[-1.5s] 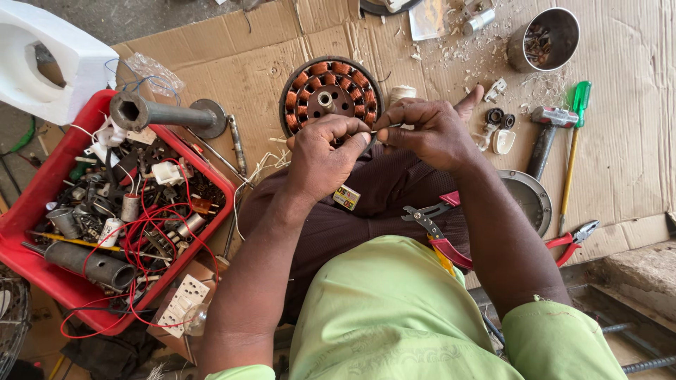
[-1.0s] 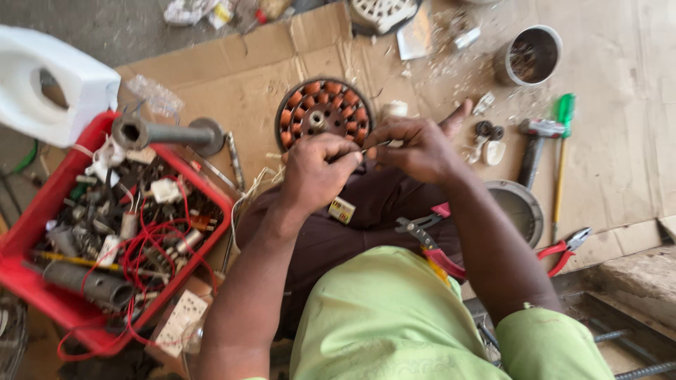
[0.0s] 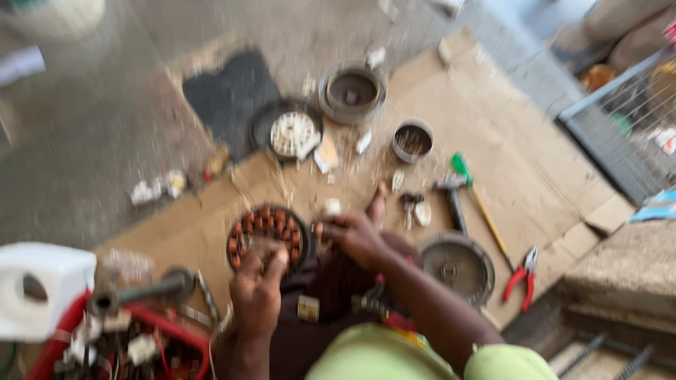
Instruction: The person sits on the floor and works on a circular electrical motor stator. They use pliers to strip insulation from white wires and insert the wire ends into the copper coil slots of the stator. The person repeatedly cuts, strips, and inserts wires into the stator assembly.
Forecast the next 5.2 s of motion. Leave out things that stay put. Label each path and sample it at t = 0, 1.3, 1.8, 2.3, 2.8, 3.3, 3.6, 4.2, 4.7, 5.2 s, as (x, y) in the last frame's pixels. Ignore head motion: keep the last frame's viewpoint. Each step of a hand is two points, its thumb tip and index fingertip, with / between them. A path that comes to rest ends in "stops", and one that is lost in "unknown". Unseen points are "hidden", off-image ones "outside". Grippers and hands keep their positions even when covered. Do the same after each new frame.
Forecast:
short white sleeve piece: hidden hidden hidden hidden hidden hidden (374, 222) hidden hidden (295, 232)
left hand: (279, 259)/(281, 252) (268, 267)/(262, 258) (266, 266)/(261, 259) (269, 267)/(263, 261) (275, 263)/(270, 258) (255, 274)/(244, 265) (275, 284)/(255, 267) (271, 264)/(260, 258) (270, 257)/(267, 253) (274, 255)/(272, 249)
right hand: (319, 230)/(315, 225) (323, 227)/(318, 224) (325, 227)/(320, 225) (390, 171)/(387, 156) (593, 70)/(582, 67) (402, 216)/(403, 216) (374, 224)/(371, 219) (369, 224)/(369, 220) (315, 232)/(309, 229) (301, 233)/(293, 226)

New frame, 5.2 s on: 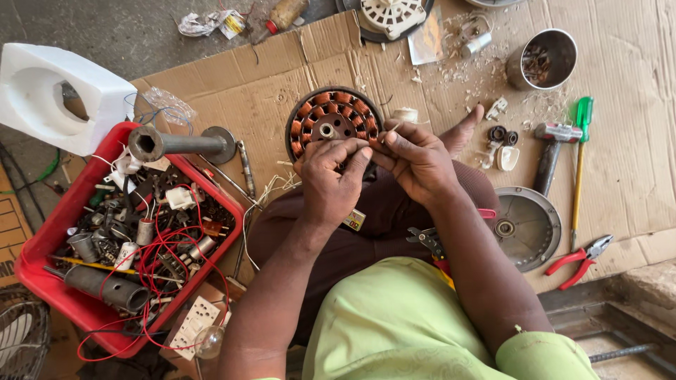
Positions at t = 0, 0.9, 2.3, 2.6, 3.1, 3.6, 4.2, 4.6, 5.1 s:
right hand: (396, 136)/(388, 124) (388, 133)/(381, 125) (388, 145)/(380, 139) (379, 151)/(376, 145) (385, 147)/(379, 141) stops

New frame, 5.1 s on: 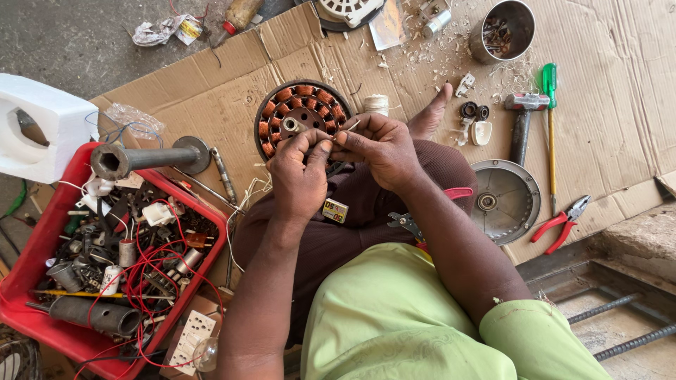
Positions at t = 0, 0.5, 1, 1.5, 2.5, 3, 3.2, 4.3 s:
left hand: (327, 142)/(326, 136) (326, 145)/(323, 136) (328, 143)/(326, 138) (327, 146)/(324, 140) (324, 151)/(323, 144) (326, 150)/(325, 145) (324, 150)/(323, 145) (310, 140)/(309, 138)
right hand: (346, 134)/(343, 130) (346, 137)/(341, 135) (345, 136)/(342, 134) (343, 139)/(339, 135) (340, 137)/(336, 132) (335, 140)/(333, 136) (334, 142)/(332, 139) (321, 153)/(317, 145)

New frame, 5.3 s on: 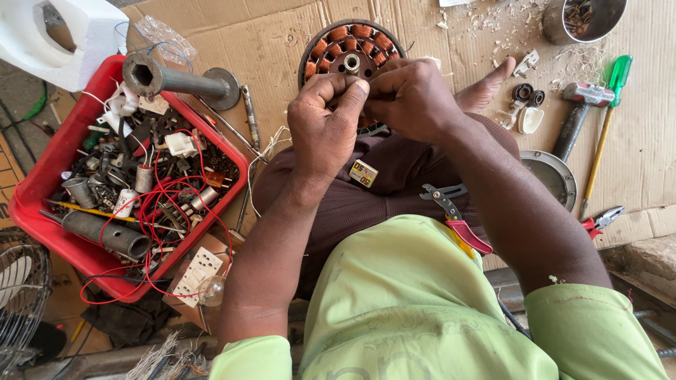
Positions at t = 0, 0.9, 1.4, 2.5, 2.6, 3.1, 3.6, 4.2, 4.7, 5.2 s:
red-handled wire stripper: (452, 210) (452, 210) (444, 195) (518, 166) (511, 169) (495, 173) (365, 189) (366, 187) (367, 188) (373, 179)
long white wire sleeve: (249, 179) (258, 206) (262, 217) (292, 164) (293, 164) (310, 185) (319, 208) stops
left hand: (360, 83)/(361, 85) (357, 83)/(352, 78) (286, 242)/(287, 230) (299, 172)/(302, 153) (299, 172)/(302, 151) (310, 185)/(315, 150) (332, 197)/(348, 168) (336, 198)/(352, 165) (331, 191)/(344, 155) (328, 191)/(339, 150)
right hand: (369, 106)/(369, 95) (383, 105)/(376, 75) (483, 193)/(472, 168) (518, 183)/(528, 155) (505, 179)/(510, 136) (466, 190)/(467, 144) (365, 216)/(346, 167) (367, 221)/(344, 168) (366, 224)/(341, 160) (368, 212)/(365, 167)

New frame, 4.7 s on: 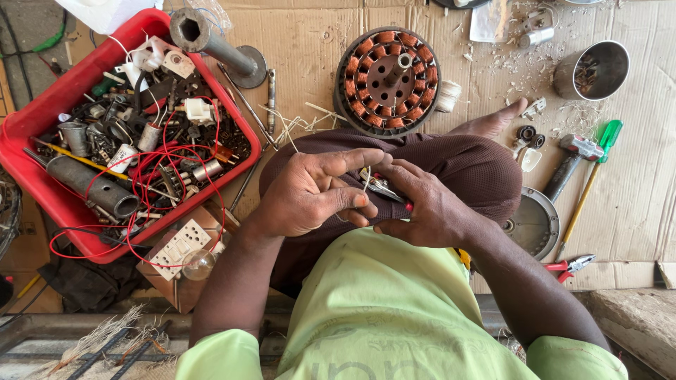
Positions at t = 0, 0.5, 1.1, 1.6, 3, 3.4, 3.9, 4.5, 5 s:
red-handled wire stripper: (392, 194) (393, 187) (446, 219) stops
long white wire sleeve: (343, 208) (344, 209) (368, 209) (338, 200) (351, 205) stops
short white sleeve piece: hidden hidden hidden (398, 204) (453, 100) (448, 114) (436, 110) (418, 89) (417, 93)
left hand: (360, 190)/(379, 157) (357, 190)/(376, 150) (379, 185)/(368, 122) (396, 211)/(392, 167) (387, 128)/(383, 111) (391, 119)/(390, 114) (391, 118)/(396, 107) (394, 112)/(385, 107) (396, 112)/(387, 105)
right hand: (380, 231)/(370, 161) (380, 219)/(387, 173) (456, 238)/(474, 187) (413, 206)/(407, 204) (456, 99)/(460, 75) (453, 124)/(458, 95) (427, 115)/(429, 106) (414, 96)/(427, 76) (411, 100)/(425, 83)

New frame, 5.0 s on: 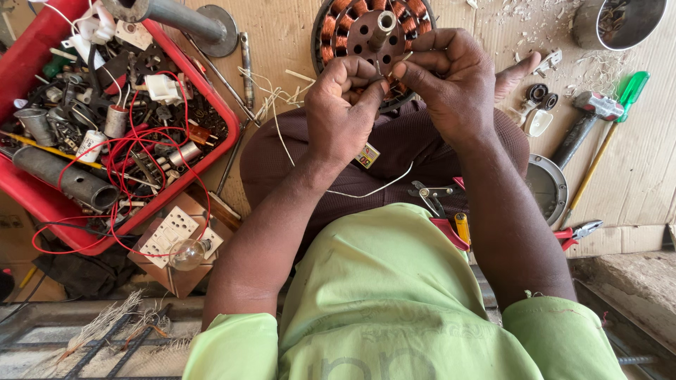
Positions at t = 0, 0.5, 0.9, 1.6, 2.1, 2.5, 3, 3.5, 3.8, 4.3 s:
short white sleeve piece: (406, 59) (403, 63) (402, 64) (398, 71) (387, 79) (391, 85) (392, 83) (391, 89) (397, 83) (434, 48)
left hand: (383, 82)/(372, 75) (384, 81)/(375, 74) (379, 89)/(372, 84) (379, 91)/(373, 81) (373, 85)/(367, 83) (381, 88)/(369, 77) (380, 94)/(375, 77) (375, 100)/(372, 76) (376, 101)/(372, 76) (379, 91)/(377, 83)
right hand: (399, 68)/(414, 46) (398, 73)/(414, 49) (397, 76)/(414, 51) (396, 83)/(399, 64) (385, 88)/(386, 70) (384, 94)/(385, 76) (384, 91)/(390, 81) (392, 95)/(391, 81) (392, 86)/(395, 76) (425, 58)/(439, 47)

